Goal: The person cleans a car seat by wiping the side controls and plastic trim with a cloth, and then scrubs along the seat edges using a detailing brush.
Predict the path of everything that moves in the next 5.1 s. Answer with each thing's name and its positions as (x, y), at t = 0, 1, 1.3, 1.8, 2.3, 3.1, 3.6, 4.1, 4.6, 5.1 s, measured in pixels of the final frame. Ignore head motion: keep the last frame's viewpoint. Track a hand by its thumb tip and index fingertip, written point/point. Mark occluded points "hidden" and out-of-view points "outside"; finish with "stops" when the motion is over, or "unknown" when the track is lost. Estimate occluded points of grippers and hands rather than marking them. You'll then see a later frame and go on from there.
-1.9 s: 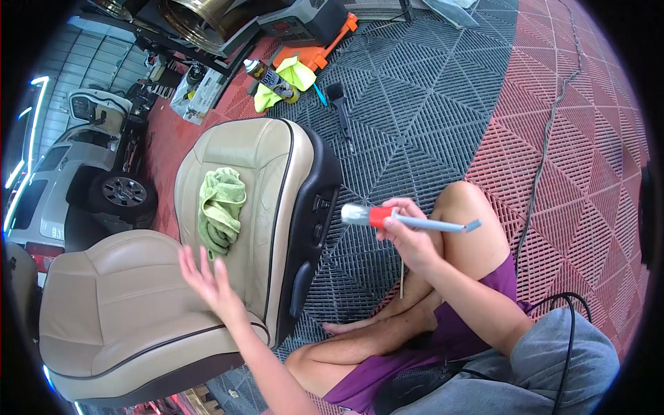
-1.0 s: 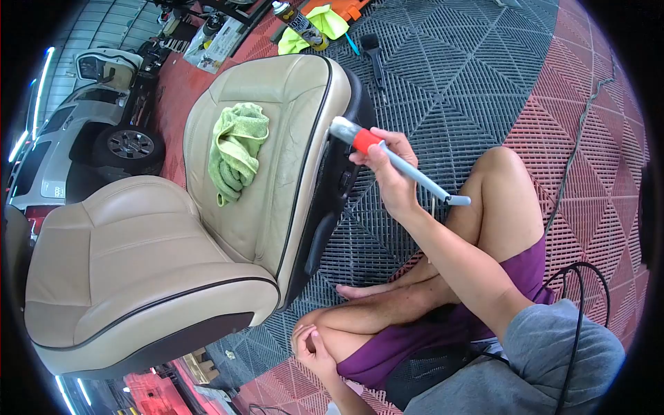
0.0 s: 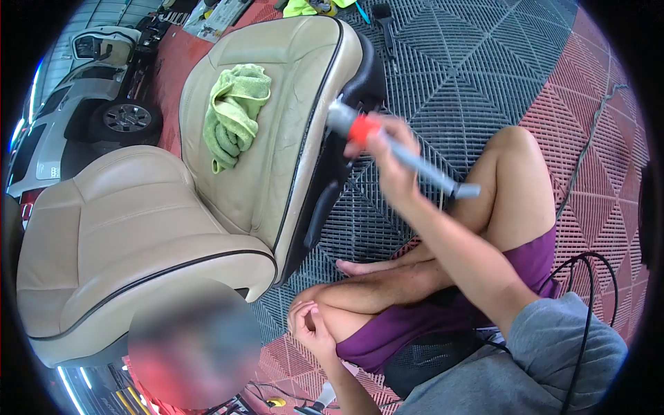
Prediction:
gray detailing brush with red collar: (386, 142) (338, 290) (324, 283) (314, 288) (311, 295) (337, 224) (333, 237) (312, 289) (295, 311) (286, 334)
left hand: (315, 308)/(314, 306) (315, 290)/(328, 272) (311, 267)/(316, 268) (298, 275)/(307, 275) (292, 281)/(300, 281) (323, 206)/(326, 207) (317, 218)/(322, 221) (289, 279)/(301, 279) (271, 307)/(281, 301) (263, 339)/(270, 326)
right hand: (356, 151)/(353, 136) (367, 285)/(338, 272) (392, 262)/(381, 252) (396, 264)/(390, 256) (395, 259)/(389, 251) (399, 260)/(392, 251) (398, 257)/(391, 249) (395, 257)/(391, 250) (398, 259)/(392, 252) (412, 258)/(406, 250)

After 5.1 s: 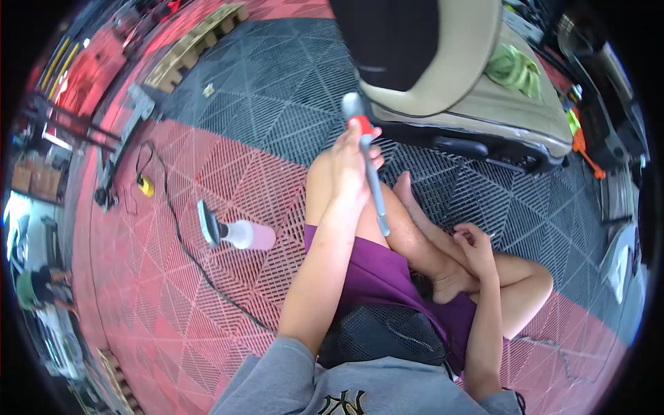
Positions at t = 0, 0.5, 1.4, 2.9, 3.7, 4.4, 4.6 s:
gray detailing brush with red collar: (365, 145) (327, 137) (363, 143) (409, 151) (527, 201) (530, 173) (428, 166)
left hand: (350, 119)/(364, 125) (305, 119)/(322, 124) (364, 131)/(364, 137) (410, 137)/(409, 144) (437, 215)/(440, 188) (394, 172)/(395, 161) (377, 170)/(378, 154)
right hand: (456, 237)/(457, 229) (482, 237)/(484, 231) (490, 236)/(493, 238) (491, 233)/(491, 231) (527, 184)/(525, 183) (521, 152)/(520, 156) (427, 153)/(429, 150)

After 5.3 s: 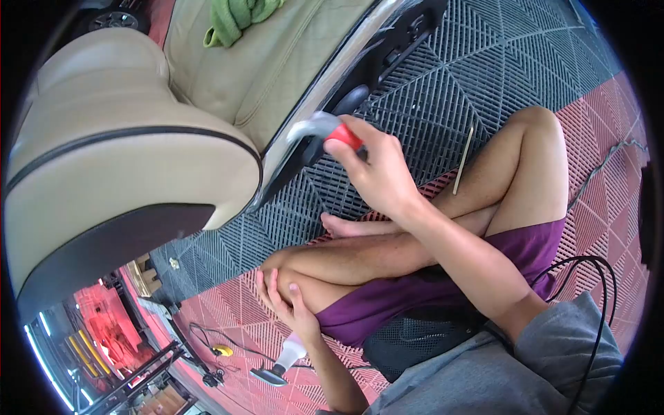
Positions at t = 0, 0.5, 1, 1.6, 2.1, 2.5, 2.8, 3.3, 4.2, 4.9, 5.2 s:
gray detailing brush with red collar: (361, 145) (354, 150) (431, 84) (362, 120) (357, 184) (393, 128) (422, 101) (481, 13) (451, 58) (440, 61) (445, 42)
right hand: (325, 153)/(331, 144) (322, 151)/(327, 151) (394, 74)/(395, 80) (341, 108)/(345, 102) (339, 148)/(345, 145) (382, 95)/(379, 88) (410, 46)/(408, 51) (436, 17)/(438, 24) (409, 61)/(410, 67) (396, 56)/(401, 49) (415, 27)/(416, 27)

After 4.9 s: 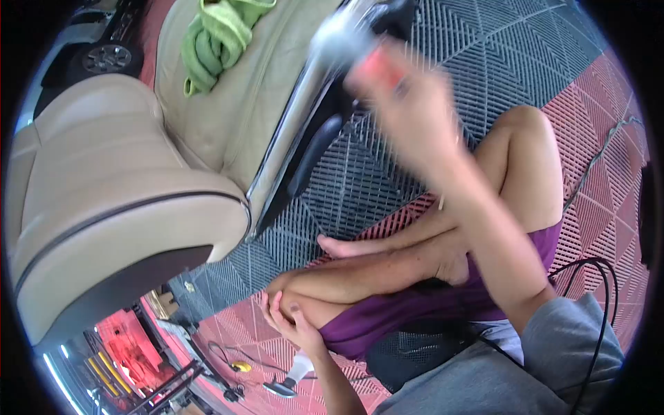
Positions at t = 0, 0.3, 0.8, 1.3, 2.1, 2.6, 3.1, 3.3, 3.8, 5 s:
gray detailing brush with red collar: (392, 88) (397, 65) (379, 90) (411, 45) (329, 178) (298, 234) (347, 153) (308, 211) (308, 204) (421, 71)
right hand: (345, 94)/(352, 84) (360, 59)/(366, 55) (353, 74)/(363, 68) (377, 41)/(382, 43) (311, 167)/(319, 159) (287, 228)/(296, 221) (305, 165)/(318, 160) (287, 205)/(295, 191) (278, 219)/(289, 207) (385, 65)/(391, 74)

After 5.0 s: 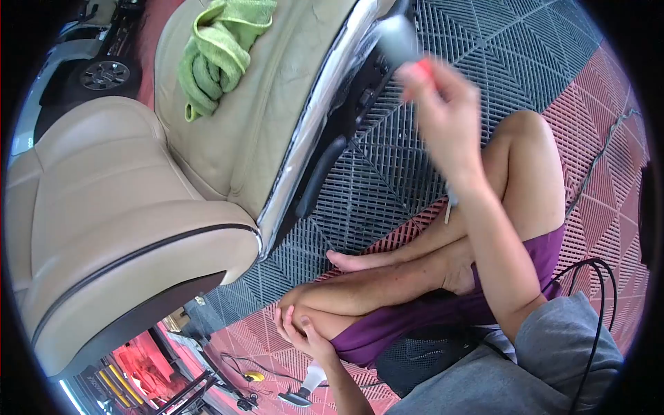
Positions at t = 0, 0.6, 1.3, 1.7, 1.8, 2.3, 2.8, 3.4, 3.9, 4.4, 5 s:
gray detailing brush with red collar: (424, 91) (450, 52) (387, 165) (405, 91) (435, 43) (412, 116) (404, 105) (387, 128) (414, 105) (360, 181) (331, 208)
right hand: (388, 87)/(394, 95) (411, 43)/(418, 50) (358, 139)/(366, 127) (365, 92)/(370, 84) (389, 58)/(394, 57) (383, 81)/(391, 63) (371, 102)/(381, 93) (356, 135)/(361, 135) (368, 109)/(373, 114) (316, 193)/(330, 183) (298, 221)/(308, 216)

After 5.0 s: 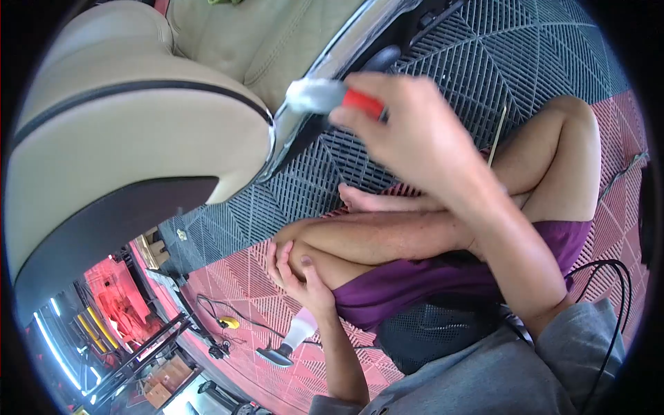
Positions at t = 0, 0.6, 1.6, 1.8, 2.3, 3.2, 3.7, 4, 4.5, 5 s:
gray detailing brush with red collar: (385, 113) (382, 112) (292, 188) (413, 74) (386, 104) (452, 123) (456, 89) (411, 92) (356, 150) (371, 143)
right hand: (338, 121)/(349, 120) (334, 131)/(343, 130) (273, 190)/(293, 183) (370, 81)/(391, 87) (357, 103)/(374, 100) (428, 85)/(438, 82) (432, 58)/(439, 60) (391, 73)/(406, 83) (329, 138)/(348, 134) (343, 129)/(360, 133)

